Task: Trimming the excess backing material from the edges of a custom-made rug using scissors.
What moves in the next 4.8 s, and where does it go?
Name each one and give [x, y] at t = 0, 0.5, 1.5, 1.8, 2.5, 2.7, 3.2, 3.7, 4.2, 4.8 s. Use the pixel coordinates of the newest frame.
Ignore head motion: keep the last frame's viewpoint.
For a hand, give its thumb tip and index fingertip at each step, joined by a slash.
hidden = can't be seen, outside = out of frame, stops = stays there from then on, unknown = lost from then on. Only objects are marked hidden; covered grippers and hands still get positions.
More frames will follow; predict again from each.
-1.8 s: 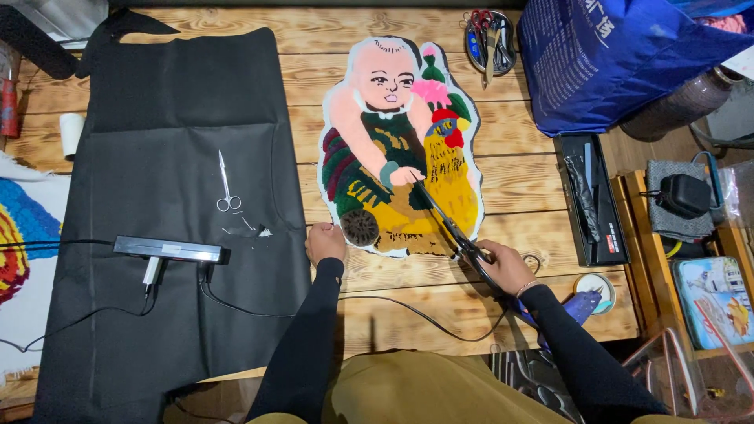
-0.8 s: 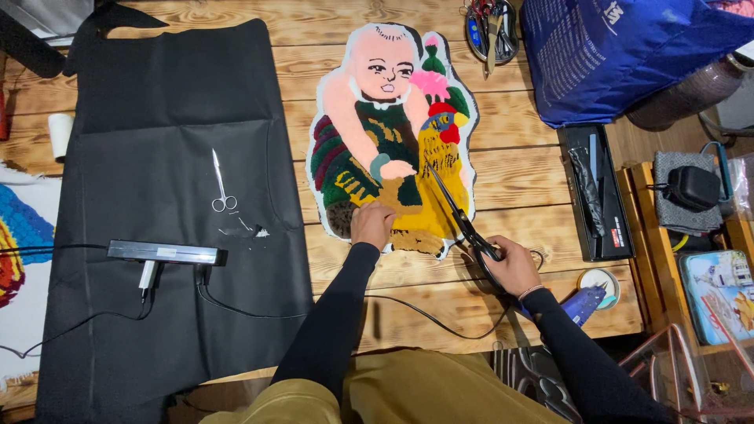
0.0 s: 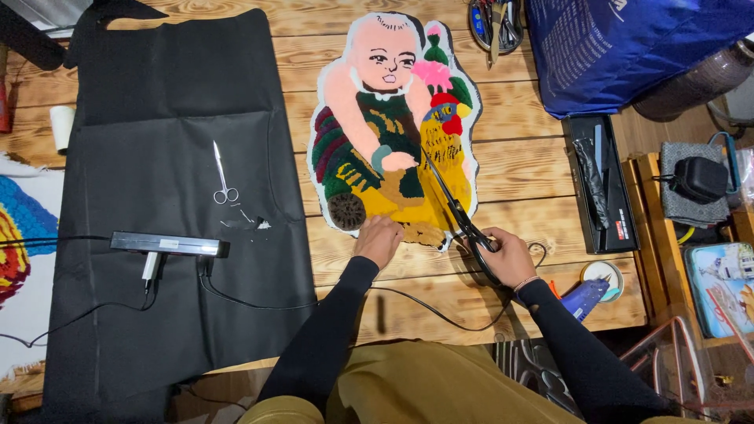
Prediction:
large black tailor's scissors: [461, 217] [459, 221] [461, 219] [462, 219] [453, 220] [444, 221] [456, 233] [473, 279] [481, 289] [485, 294]
left hand: [401, 234]/[399, 236] [390, 224]/[388, 224] [393, 233]/[394, 233] [391, 239]/[391, 238] [304, 216]/[304, 216] [255, 224]/[255, 224] [357, 232]/[353, 239] [389, 245]/[382, 251] [373, 236]/[348, 244] [356, 241]/[356, 242]
right hand: [474, 244]/[482, 238] [469, 247]/[477, 241] [472, 245]/[477, 241] [473, 245]/[478, 242] [463, 248]/[469, 243] [457, 249]/[463, 243] [466, 262]/[474, 258] [493, 311]/[503, 294] [503, 317]/[510, 305] [499, 318]/[504, 314]

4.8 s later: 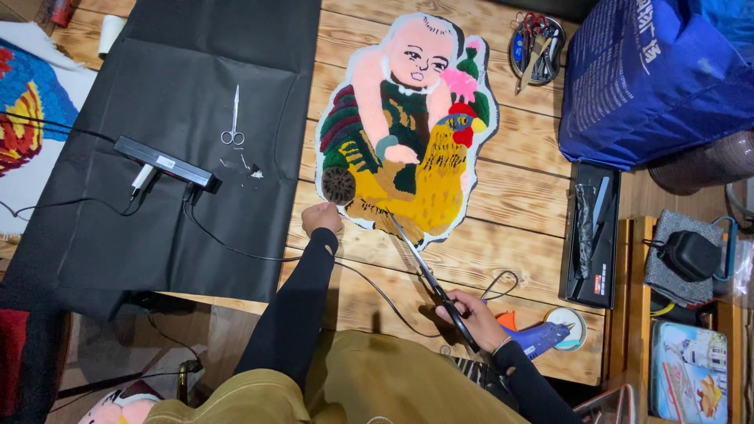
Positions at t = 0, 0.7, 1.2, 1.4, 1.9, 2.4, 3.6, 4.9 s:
tufted rug of a child with a rooster: [404, 131] [411, 124] [417, 120] stops
large black tailor's scissors: [434, 286] [426, 282] [416, 294] [413, 293] [407, 285] [409, 281] [411, 274] [411, 272]
left hand: [333, 204]/[334, 207] [346, 182]/[348, 190] [382, 199]/[385, 191] [387, 201]/[389, 195] [394, 203]/[396, 198] [395, 205]/[397, 207] [396, 201]/[400, 196] [395, 202]/[400, 196]
right hand: [438, 311]/[445, 311] [432, 312]/[431, 317] [418, 328]/[413, 331] [410, 323]/[406, 327] [399, 315]/[395, 313] [400, 312]/[394, 314] [408, 313]/[420, 304] [406, 307]/[420, 302]

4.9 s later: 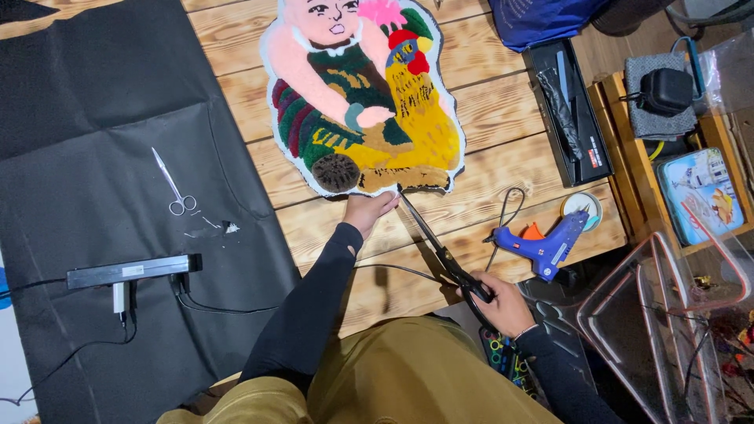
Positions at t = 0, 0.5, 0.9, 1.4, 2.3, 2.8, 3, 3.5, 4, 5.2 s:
left hand: [390, 194]/[389, 184] [390, 194]/[390, 183] [391, 191]/[390, 183] [393, 190]/[394, 184] [403, 185]/[406, 185] [402, 187]/[404, 182] [403, 187]/[404, 182] [402, 188]/[405, 185] stops
right hand: [461, 292]/[468, 278] [470, 291]/[472, 274] [457, 294]/[465, 281] [453, 298]/[455, 285] [437, 298]/[443, 286] [439, 299]/[442, 289] [439, 299]/[441, 289] [446, 299]/[452, 287] [445, 299]/[447, 290] [434, 299]/[442, 293]

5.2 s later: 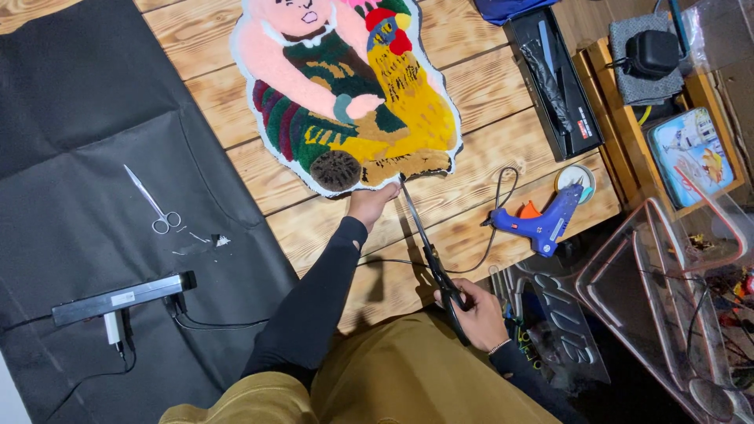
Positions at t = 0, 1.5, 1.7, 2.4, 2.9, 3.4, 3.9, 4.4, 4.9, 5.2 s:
left hand: [395, 184]/[397, 184] [398, 184]/[400, 184] [399, 185]/[399, 183] [398, 184]/[400, 183] [403, 182]/[403, 187] [410, 178]/[409, 182] [415, 178]/[412, 174] [413, 179]/[412, 177] stops
right hand: [438, 296]/[444, 288] [436, 295]/[439, 290] [435, 296]/[437, 293] [434, 293]/[433, 295] [429, 291]/[426, 300] [432, 286]/[426, 299] [428, 286]/[422, 298] [426, 285]/[419, 299] [427, 285]/[421, 297] [436, 287]/[432, 301]

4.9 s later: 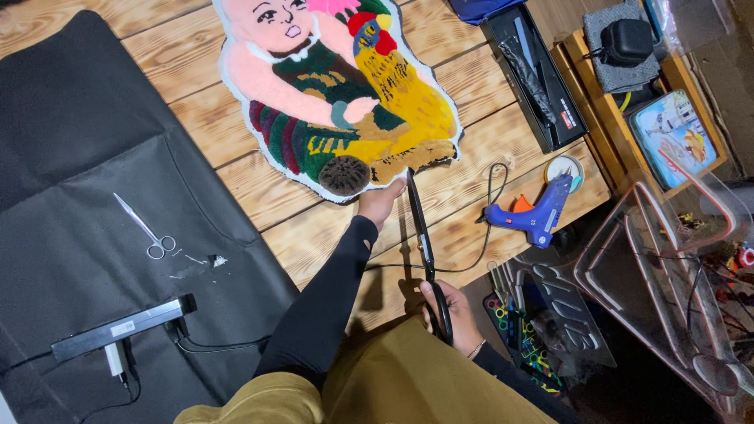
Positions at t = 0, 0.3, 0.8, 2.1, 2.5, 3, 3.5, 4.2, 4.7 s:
tufted rug of a child with a rooster: [343, 87] [343, 88] [329, 87] [330, 100] [333, 101] [331, 100] [329, 101] stops
large black tailor's scissors: [426, 252] [431, 253] [463, 253] [464, 147] [463, 145] [456, 146] [449, 139] [450, 151] [450, 150]
left hand: [402, 180]/[402, 177] [400, 179]/[404, 182] [376, 189]/[381, 190] [366, 207]/[363, 207] [369, 210]/[370, 225] [364, 209]/[368, 216] [359, 209]/[367, 212] [356, 211]/[363, 213] [352, 212]/[356, 212]
right hand: [425, 285]/[419, 297] [434, 287]/[431, 300] [475, 293]/[470, 291] [492, 140]/[506, 147] [497, 136]/[504, 141] [487, 136]/[496, 143] [475, 129]/[483, 138] [470, 135]/[488, 150] [473, 140]/[487, 152]

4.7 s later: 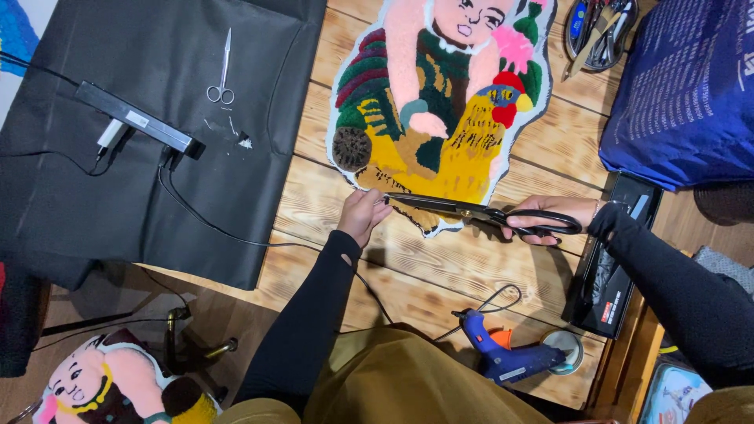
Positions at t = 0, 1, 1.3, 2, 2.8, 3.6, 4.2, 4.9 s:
tufted rug of a child with a rooster: [436, 100] [446, 101] [453, 112] [441, 99] [400, 81] [445, 86] [437, 74] [440, 71]
large black tailor's scissors: [485, 213] [508, 260] [518, 278] [525, 244] [502, 252] [445, 291] [420, 267] [420, 259]
left hand: [377, 191]/[379, 194] [404, 197]/[406, 190] [398, 161]/[409, 164] [369, 125]/[369, 120] [376, 160]/[377, 157] [441, 178]/[453, 190] [449, 185]/[458, 190] [448, 185]/[458, 190]
right hand: [509, 222]/[511, 243] [537, 289]/[520, 298] [536, 316]/[514, 319] [517, 269]/[507, 272] [493, 276]/[482, 283] [427, 316]/[416, 311] [400, 285]/[390, 280] [401, 272]/[388, 273]

